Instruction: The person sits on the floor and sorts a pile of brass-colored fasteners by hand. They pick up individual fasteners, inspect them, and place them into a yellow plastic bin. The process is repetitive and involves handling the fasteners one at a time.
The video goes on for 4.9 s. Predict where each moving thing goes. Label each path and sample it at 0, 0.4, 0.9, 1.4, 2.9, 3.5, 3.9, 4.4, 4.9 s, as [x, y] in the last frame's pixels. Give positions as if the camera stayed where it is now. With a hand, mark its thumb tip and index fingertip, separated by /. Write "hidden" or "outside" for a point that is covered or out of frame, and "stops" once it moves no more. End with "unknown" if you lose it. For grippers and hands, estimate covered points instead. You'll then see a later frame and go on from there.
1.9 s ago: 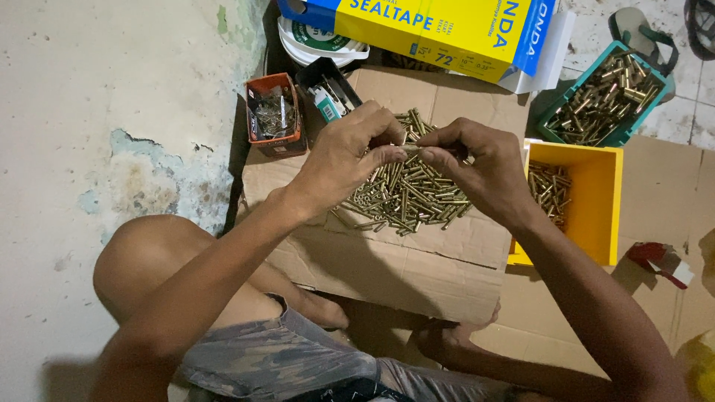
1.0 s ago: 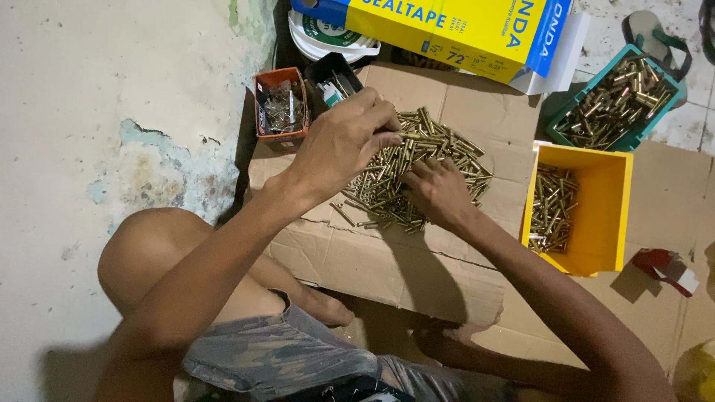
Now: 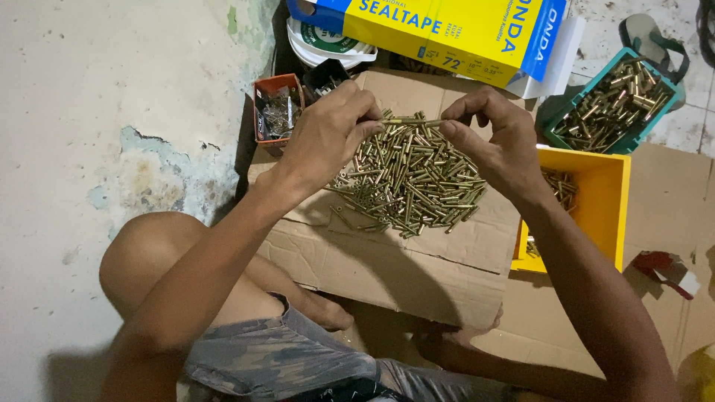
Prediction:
brass anchor bolt: [397, 122] [403, 131] [404, 137] [397, 132] hidden hidden hidden [386, 119] [390, 121]
brass sleeve: [431, 123] [419, 131] hidden hidden hidden hidden hidden hidden hidden
left hand: [383, 124]/[377, 122] [389, 130]/[388, 128] [394, 142]/[397, 141] [394, 135]/[401, 130] [389, 131]/[396, 131] [391, 135]/[396, 129] [390, 133]/[395, 127] [382, 129]/[380, 123] [383, 130]/[382, 128]
right hand: [440, 126]/[448, 112] [428, 133]/[436, 121] [415, 136]/[418, 127] [415, 133]/[419, 124] [373, 192]/[376, 192] [365, 185]/[369, 181] [373, 180]/[375, 174] [406, 118]/[405, 107] [408, 119]/[408, 103]

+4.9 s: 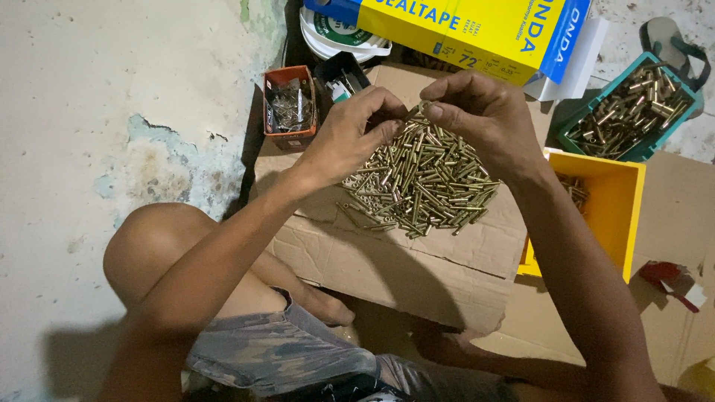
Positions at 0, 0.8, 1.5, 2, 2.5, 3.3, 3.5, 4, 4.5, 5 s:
brass anchor bolt: [409, 114] [407, 118] [401, 117] [403, 119] [404, 121] [403, 116] [404, 120] [400, 124] [406, 126] [412, 153]
small brass washer: [423, 106] [413, 113] [409, 111] [411, 114] [411, 117] [409, 111] hidden hidden hidden hidden
left hand: [401, 124]/[400, 121] [402, 128]/[403, 125] [398, 115]/[404, 114] [402, 123]/[407, 120] [403, 126]/[406, 121] [396, 124]/[399, 117] [394, 127]/[399, 121] [390, 135]/[394, 125] [392, 127]/[397, 128] [393, 158]/[401, 151]
right hand: [428, 113]/[429, 96] [415, 125]/[414, 108] [372, 201]/[374, 195] [352, 205]/[344, 199] [344, 207]/[345, 201] [422, 112]/[422, 100] [416, 118]/[413, 110] [404, 127]/[414, 120] [412, 132]/[421, 122] [418, 168]/[426, 133]

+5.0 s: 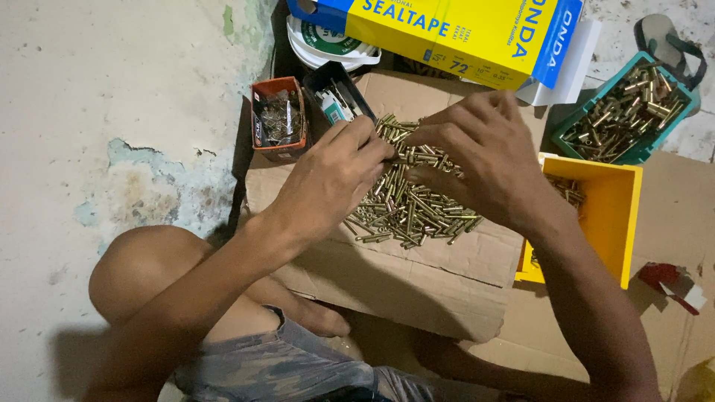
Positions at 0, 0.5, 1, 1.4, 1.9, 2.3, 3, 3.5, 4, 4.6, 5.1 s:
brass anchor bolt: [398, 160] [401, 175] [400, 176] [397, 172] [402, 155] [403, 161] [409, 161] [409, 167] [412, 170] [427, 174] hidden
left hand: [379, 164]/[387, 158] [389, 175]/[393, 168] [383, 174]/[391, 166] [378, 164]/[386, 165] [386, 162]/[386, 152] [393, 164]/[393, 152] [398, 163]/[395, 157] [395, 167]/[392, 163] [399, 172]/[398, 162] [413, 173]/[415, 162] [385, 183]/[390, 161]
right hand: [405, 174]/[412, 139] [411, 178]/[416, 157] [404, 179]/[418, 167] [401, 172]/[416, 161] [420, 157]/[424, 150] [419, 169]/[425, 154] [423, 169]/[432, 156] [423, 176]/[430, 164] [427, 176]/[429, 175] [439, 188]/[444, 174] [590, 221]/[599, 213]

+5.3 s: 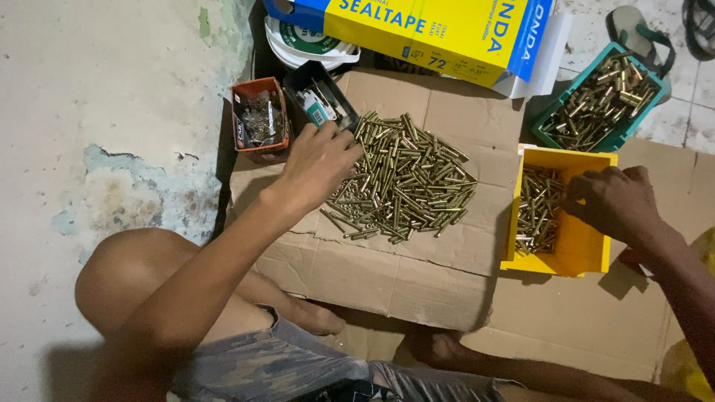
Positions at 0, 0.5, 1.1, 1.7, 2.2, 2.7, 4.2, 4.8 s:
left hand: [351, 170]/[355, 153] [340, 190]/[341, 175] [324, 175]/[326, 171] [320, 184]/[326, 163] [349, 180]/[347, 156] [345, 163]/[362, 149] [340, 128]/[347, 120] [327, 127]/[341, 118]
right hand: [566, 204]/[574, 195] [549, 215]/[552, 205] [531, 232]/[528, 223] [524, 236]/[515, 222] [522, 237]/[513, 222] [522, 233]/[514, 220] [339, 200]/[341, 190] [367, 194]/[369, 191]

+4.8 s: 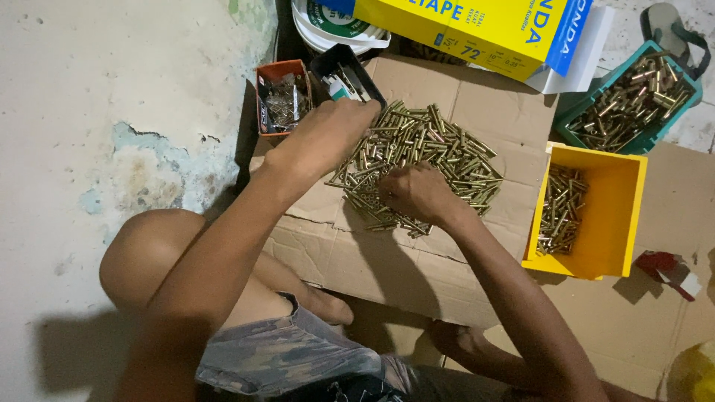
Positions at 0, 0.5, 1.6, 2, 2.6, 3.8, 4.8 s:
brass anchor bolt: hidden [375, 127] [373, 126] [369, 130] [367, 119] [378, 103] [377, 109]
left hand: [353, 129]/[368, 119] [358, 121]/[361, 119] [352, 120]/[351, 120] [356, 121]/[357, 118] [357, 119]/[351, 111] [355, 105]/[355, 104] [377, 114]/[373, 92]
right hand: [386, 197]/[388, 194] [388, 219]/[393, 216] [411, 150]/[412, 140] [392, 138]/[402, 122] [382, 132]/[400, 113] [401, 107]/[394, 100] [388, 113]/[385, 121]

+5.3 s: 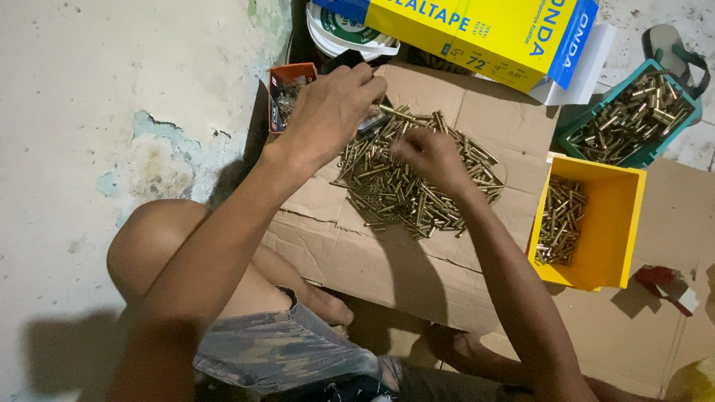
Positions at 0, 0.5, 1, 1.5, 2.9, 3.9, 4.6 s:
brass anchor bolt: [393, 112] [391, 120] [391, 105] [401, 106] [408, 118] [399, 119] [403, 110]
brass sleeve: hidden hidden [416, 117] [426, 106] hidden hidden hidden
left hand: [371, 107]/[372, 98] [383, 114]/[380, 104] [369, 105]/[369, 87] [382, 111]/[376, 96] [391, 119]/[393, 107] [383, 119]/[384, 107] [385, 102]/[380, 94]
right hand: [391, 147]/[396, 151] [381, 181]/[381, 177] [421, 123]/[423, 118] [430, 110]/[430, 107] [396, 148]/[403, 146] [397, 146]/[400, 136] [429, 106]/[429, 98]

